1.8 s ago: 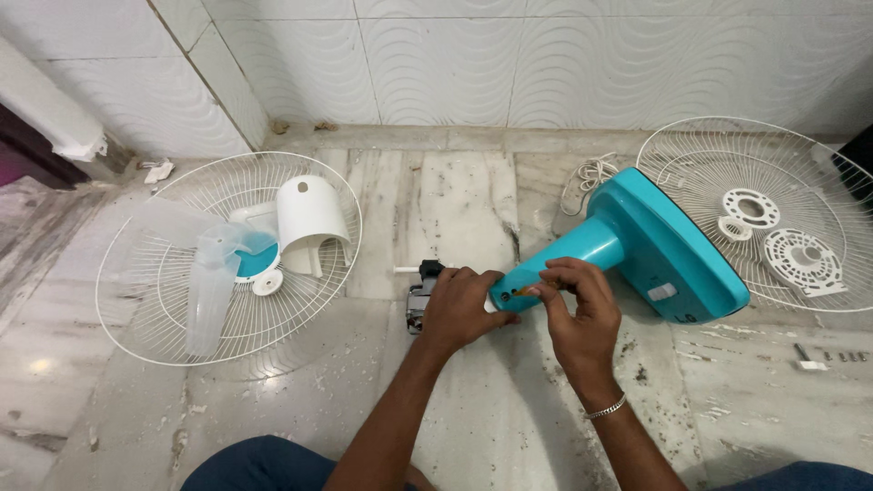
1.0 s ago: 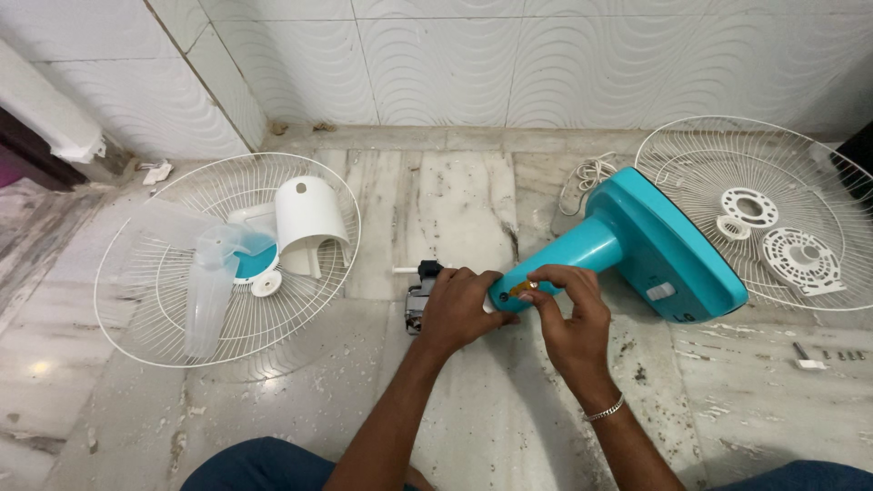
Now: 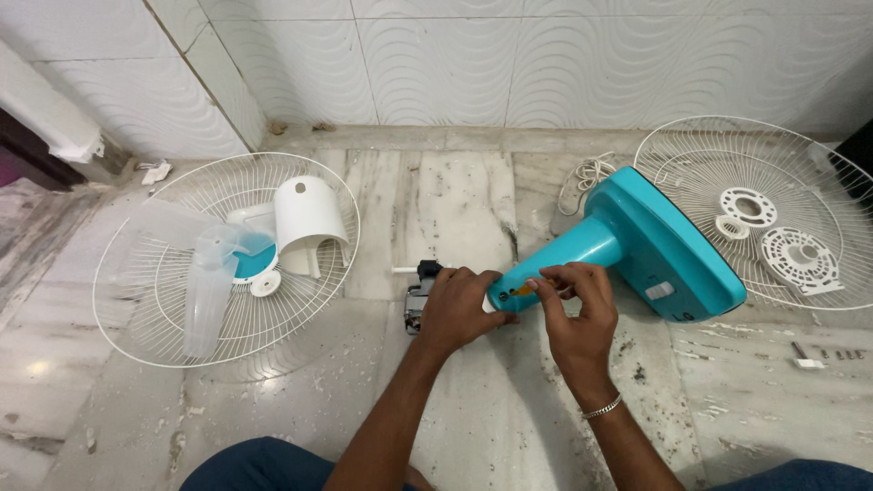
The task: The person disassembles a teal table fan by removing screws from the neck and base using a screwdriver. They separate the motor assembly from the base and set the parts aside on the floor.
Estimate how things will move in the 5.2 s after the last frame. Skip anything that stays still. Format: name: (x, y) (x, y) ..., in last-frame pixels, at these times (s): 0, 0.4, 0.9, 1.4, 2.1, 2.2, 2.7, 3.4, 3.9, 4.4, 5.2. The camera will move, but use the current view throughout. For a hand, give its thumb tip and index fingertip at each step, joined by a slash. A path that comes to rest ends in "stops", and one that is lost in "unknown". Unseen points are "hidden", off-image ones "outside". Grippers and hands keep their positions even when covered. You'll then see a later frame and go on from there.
yellow screwdriver: (527, 288) (532, 285) (521, 295) (524, 293) (526, 289) (522, 290) (522, 289) (493, 448) (493, 448) (487, 476) (527, 289)
right hand: (534, 282)/(543, 274) (535, 284)/(554, 270) (532, 297)/(512, 287) (524, 290)/(535, 287) (539, 293)/(531, 281) (531, 291)/(527, 279) (529, 288)/(533, 281) (538, 288)/(527, 279) (507, 337)/(513, 338) (512, 484)/(484, 466) (526, 314)/(533, 280)

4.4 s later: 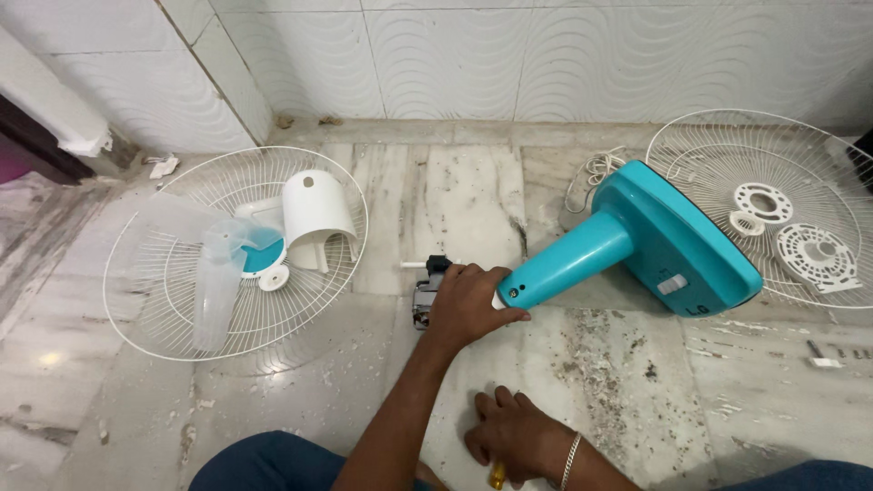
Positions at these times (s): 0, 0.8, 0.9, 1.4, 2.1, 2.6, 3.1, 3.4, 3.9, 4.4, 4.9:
yellow screwdriver: (498, 473) (542, 286) (565, 265) (557, 276) (555, 277) (548, 280) (542, 286) (572, 283) (620, 279) (662, 357) (664, 350)
left hand: (528, 324)/(507, 279) (528, 321)/(508, 279) (528, 323)/(508, 280) (527, 323)/(510, 279) (523, 320)/(510, 278) (527, 323)/(510, 280) (524, 320)/(510, 279) (528, 324)/(511, 283) (521, 319)/(506, 286) (519, 359)/(516, 276) (506, 311)/(513, 277)
right hand: (522, 482)/(495, 463) (540, 311)/(547, 277) (557, 284)/(570, 256) (553, 280)/(575, 256) (547, 285)/(563, 259) (542, 289)/(549, 260) (531, 292)/(528, 265) (552, 300)/(523, 287) (630, 261)/(631, 234) (631, 315)/(633, 295) (587, 313)/(591, 291)

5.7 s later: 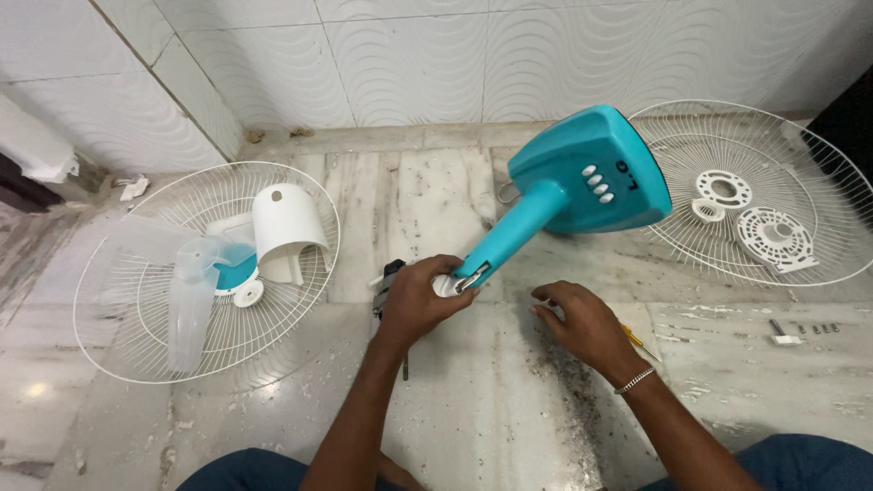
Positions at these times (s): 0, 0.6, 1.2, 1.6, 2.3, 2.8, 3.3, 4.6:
teal fan base with neck: (566, 188) (540, 176) (551, 182) (551, 183) stops
metal fan motor assembly: (387, 296) (404, 324) (412, 332) stops
left hand: (474, 292)/(462, 264) (464, 279)/(444, 261) (472, 295)/(454, 277) stops
right hand: (535, 310)/(537, 296) (522, 316)/(521, 306) (491, 297)/(483, 304) (488, 286)/(478, 301) (484, 291)/(476, 295) (490, 298)/(493, 288) (491, 287)/(478, 301) (489, 287)/(482, 296)

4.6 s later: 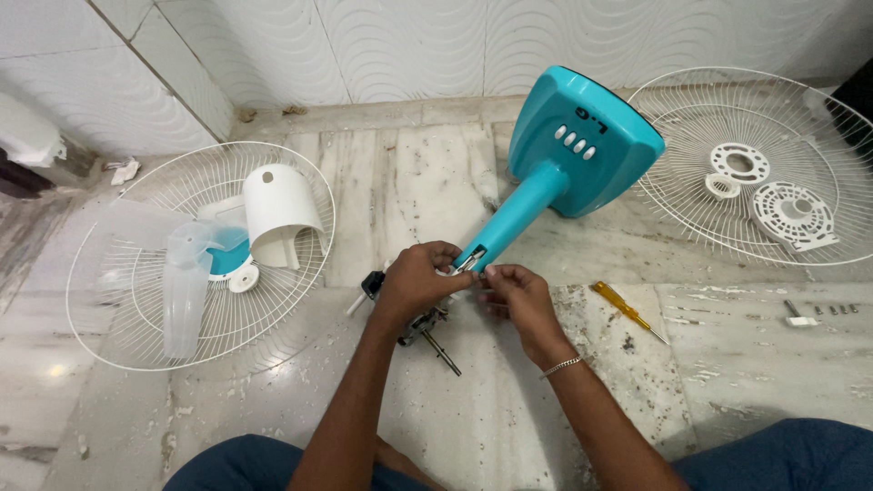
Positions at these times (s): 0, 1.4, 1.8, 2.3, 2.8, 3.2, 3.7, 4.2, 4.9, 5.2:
teal fan base with neck: (562, 164) (558, 164) (552, 160) (547, 157) (552, 162) (552, 163) (554, 165) (593, 194) stops
metal fan motor assembly: (413, 319) (410, 322) (406, 319) (407, 319) (409, 319) (407, 316) (407, 316) (379, 278) stops
yellow screwdriver: (623, 308) (623, 308) (623, 308) (623, 308) (623, 308) (623, 308) (623, 308) (623, 308) (623, 308) (593, 299)
left hand: (472, 280)/(457, 258) (468, 277)/(451, 257) (457, 270)/(445, 253) (458, 267)/(446, 251) (461, 272)/(447, 252) (466, 282)/(450, 258) (463, 281)/(450, 260) (458, 277)/(456, 260) (460, 274)/(455, 247) (458, 270)/(453, 240)
right hand: (491, 269)/(484, 278) (493, 272)/(492, 269) (461, 309)/(454, 283) (458, 317)/(449, 299) (541, 281)/(536, 267) (579, 248)/(593, 232) (595, 172)/(635, 147) (624, 230)/(676, 217) (604, 314)/(637, 285) (597, 306)/(601, 290)

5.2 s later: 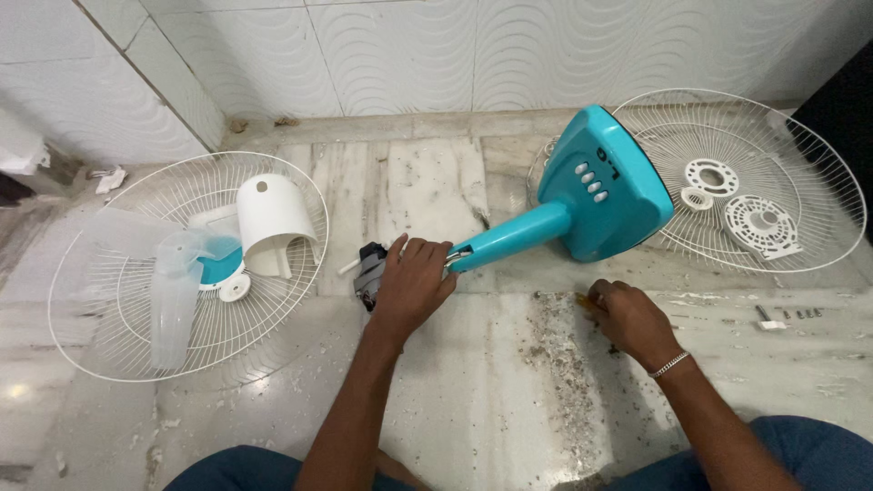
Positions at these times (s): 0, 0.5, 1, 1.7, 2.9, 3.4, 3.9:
yellow screwdriver: (587, 301) (551, 278) (496, 309) (476, 303) stops
left hand: (453, 276)/(448, 246) (452, 271)/(443, 231) (452, 270)/(437, 227) (454, 270)/(439, 229) (454, 271)/(440, 230) (450, 276)/(444, 236) (454, 283)/(450, 240)
right hand: (588, 310)/(591, 294) (565, 275)/(571, 259) (509, 312)/(495, 325) (477, 323)/(482, 317) stops

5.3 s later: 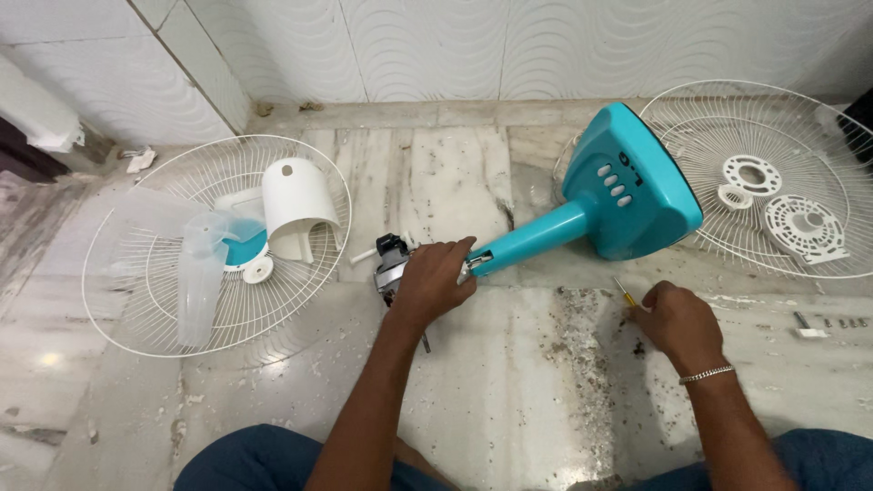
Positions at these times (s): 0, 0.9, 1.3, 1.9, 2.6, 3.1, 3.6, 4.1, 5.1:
teal fan base with neck: (604, 199) (611, 198) (612, 198) (614, 205) (613, 212) (613, 216) (609, 207) (602, 201) (602, 201)
yellow screwdriver: (629, 299) (647, 324) stops
long metal bolt: hidden hidden hidden hidden hidden (460, 228) (457, 210) (489, 224) (501, 271)
left hand: (470, 278)/(472, 240) (473, 278)/(473, 235) (473, 277)/(476, 235) (490, 279)/(477, 230) (471, 258)/(484, 252) (452, 223)/(457, 213) (447, 215)/(436, 199) (482, 236)/(474, 216) (483, 275)/(477, 262)
right hand: (628, 313)/(650, 307) (544, 258)/(562, 212) (511, 271)/(507, 230) (513, 270)/(511, 235) (515, 270)/(507, 237) (512, 271)/(505, 241) (518, 281)/(507, 236) (551, 260)/(560, 225) (569, 296)/(566, 285)

